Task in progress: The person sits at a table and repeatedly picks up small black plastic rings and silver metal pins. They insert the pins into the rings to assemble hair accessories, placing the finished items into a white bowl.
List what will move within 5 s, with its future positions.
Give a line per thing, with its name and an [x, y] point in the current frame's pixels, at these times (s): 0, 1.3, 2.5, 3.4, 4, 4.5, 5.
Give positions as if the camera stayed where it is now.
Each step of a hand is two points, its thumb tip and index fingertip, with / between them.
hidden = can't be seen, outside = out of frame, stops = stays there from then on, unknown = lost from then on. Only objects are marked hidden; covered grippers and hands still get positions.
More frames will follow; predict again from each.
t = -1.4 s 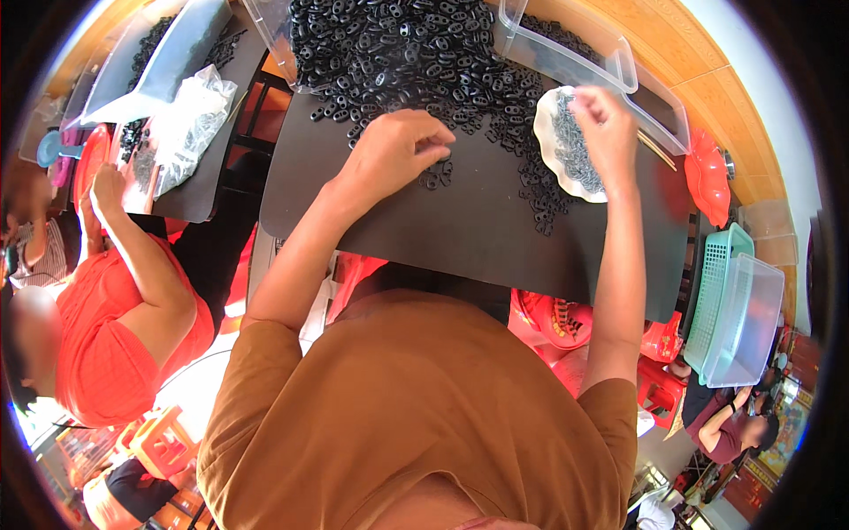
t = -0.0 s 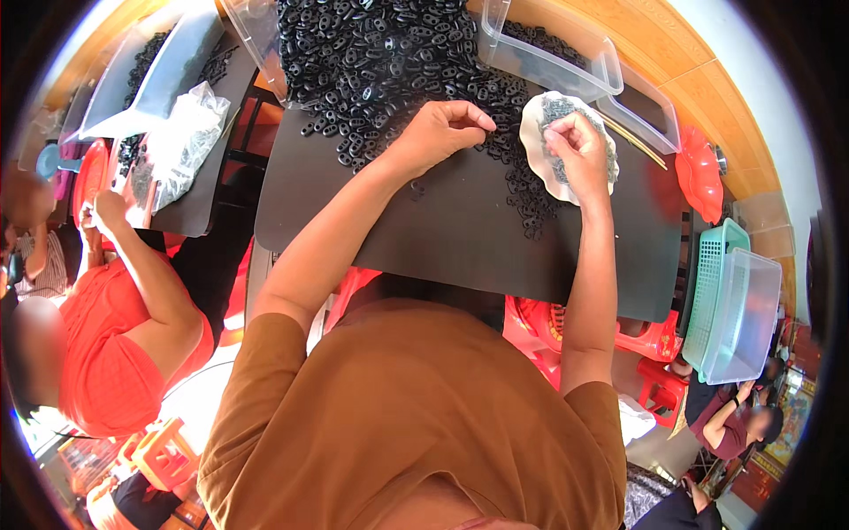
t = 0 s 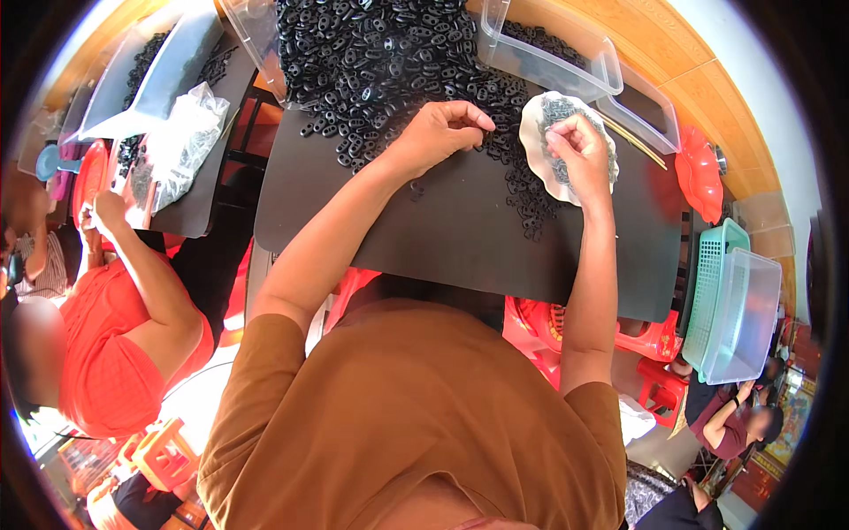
small black plastic ring insert: [487, 134] [549, 125] [544, 142] [504, 137] [500, 136] stops
left hand: [484, 135]/[490, 130] [552, 134]/[553, 126] [552, 136]/[549, 134] [500, 142]/[506, 129] [493, 138]/[494, 132] [488, 141]/[489, 129] [487, 142]/[490, 132]
right hand: [547, 136]/[554, 137] [559, 134]/[557, 135] [576, 129]/[579, 131] [514, 133]/[515, 136] [507, 142]/[510, 141] stops

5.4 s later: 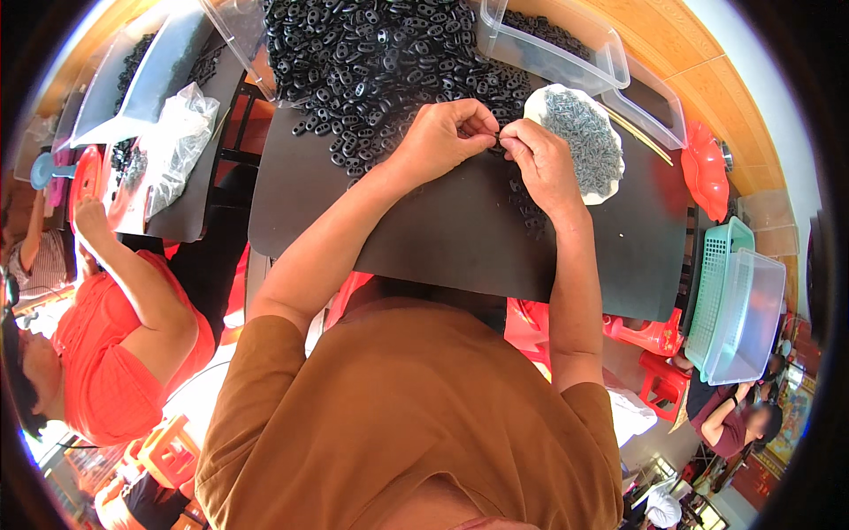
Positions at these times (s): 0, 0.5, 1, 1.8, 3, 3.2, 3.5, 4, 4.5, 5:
small black plastic ring insert: [497, 135] [499, 133] [498, 134] [498, 139] [503, 123] [502, 127] [502, 131] [498, 148] [472, 153] [475, 140]
left hand: [488, 139]/[490, 130] [488, 139]/[487, 127] [487, 139]/[487, 129] [489, 143]/[489, 136] [495, 130]/[490, 125] [496, 133]/[491, 128] [497, 134]/[493, 129] [478, 165]/[484, 150] [412, 149]/[416, 133] [423, 143]/[428, 132]
right hand: [508, 140]/[508, 139] [511, 138]/[510, 138] [509, 140]/[509, 139] [503, 142]/[509, 146] [511, 125]/[507, 118] [510, 126]/[506, 125] [506, 129]/[507, 133] [503, 136]/[504, 138] [477, 154]/[475, 152] [481, 145]/[479, 140]

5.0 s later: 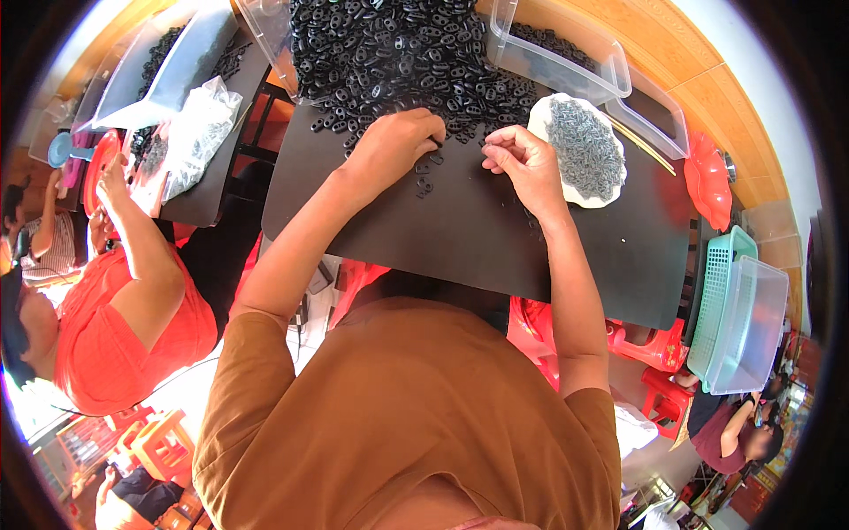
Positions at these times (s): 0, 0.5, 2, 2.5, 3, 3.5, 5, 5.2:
small black plastic ring insert: [483, 143] [483, 143] [502, 142] [480, 146] [480, 147] [480, 149] [471, 156] [471, 156]
black oval plastic ring: hidden hidden hidden [477, 130] [479, 137] [478, 144] [471, 153] [471, 153]
left hand: [434, 144]/[439, 134] [473, 142]/[478, 136] [462, 195]/[472, 182] [467, 135]/[471, 124] [472, 144]/[477, 132] [471, 148]/[475, 138] [462, 154]/[466, 146] [462, 155]/[466, 148]
right hand: [489, 148]/[486, 144] [489, 147]/[488, 145] [504, 140]/[505, 137] [484, 152]/[487, 140] [483, 151]/[490, 140] [479, 154]/[486, 141] [474, 161]/[479, 151] [475, 160]/[481, 154]

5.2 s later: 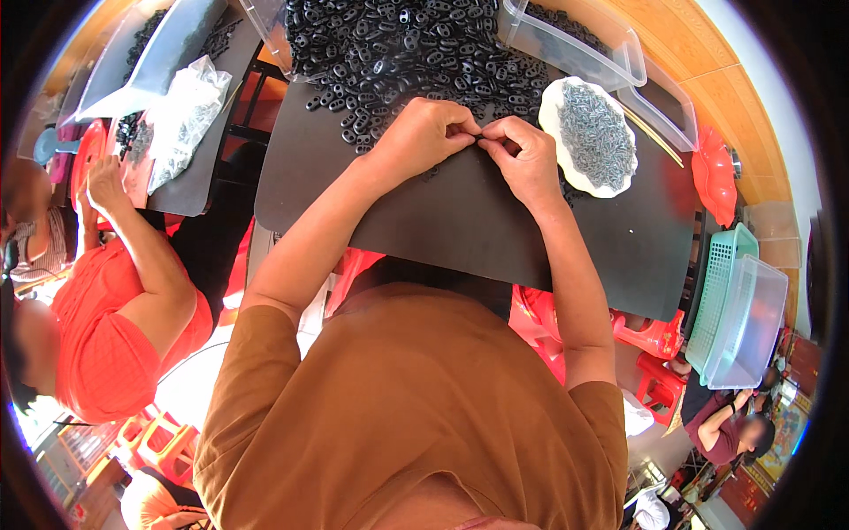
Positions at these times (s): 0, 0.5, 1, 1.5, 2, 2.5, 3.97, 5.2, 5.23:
small black plastic ring insert: [479, 138] [478, 137] [477, 140] [479, 138] [576, 22] hidden hidden hidden hidden
black oval plastic ring: [479, 135] [478, 136] [477, 139] [479, 137] [576, 20] hidden hidden hidden hidden
small black plastic ring insert: hidden hidden hidden hidden hidden hidden [499, 118] [518, 110] [517, 110]
left hand: [470, 137]/[473, 129] [468, 137]/[472, 132] [468, 137]/[471, 132] [469, 134]/[475, 129] [454, 101]/[458, 95] [466, 129]/[473, 120] [491, 123]/[496, 116] [513, 117]/[514, 106] [512, 116]/[512, 104]
right hand: [482, 143]/[490, 136] [483, 141]/[488, 139] [485, 141]/[488, 140] [486, 142]/[489, 137] [577, 35]/[578, 21] [567, 111]/[567, 101] [575, 133]/[570, 124] [524, 118]/[529, 117] [524, 118]/[529, 118]

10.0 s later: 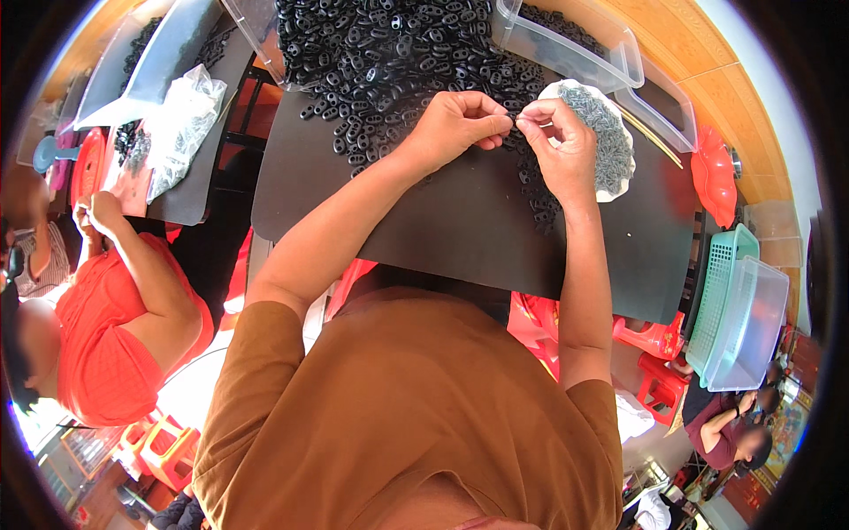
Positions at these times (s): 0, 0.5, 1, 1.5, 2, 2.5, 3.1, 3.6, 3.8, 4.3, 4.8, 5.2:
small black plastic ring insert: [513, 119] [513, 123] [513, 117] [513, 119] [512, 125] [475, 140] [480, 132] [481, 132] [480, 134] [477, 135] [472, 141] [470, 141]
black oval plastic ring: hidden hidden hidden hidden hidden hidden [463, 108] [480, 118] [482, 125] [477, 131] [472, 139] [470, 140]
left hand: [507, 122]/[506, 123] [509, 125]/[506, 127] [507, 116]/[505, 121] [509, 119]/[508, 122] [508, 130]/[511, 127] [412, 119]/[414, 105] [455, 111]/[461, 100] [471, 124]/[477, 113] [472, 128]/[479, 118] [466, 133]/[471, 127] [462, 139]/[466, 130] [461, 139]/[464, 131]
right hand: [520, 120]/[527, 114] [518, 118]/[519, 115] [522, 115]/[525, 117] [523, 112]/[524, 123] [513, 114]/[512, 120] [477, 147]/[483, 139] [482, 135]/[486, 124] [483, 136]/[493, 122] [481, 138]/[492, 122] [471, 141]/[482, 127] [472, 148]/[479, 133] [474, 146]/[479, 138]

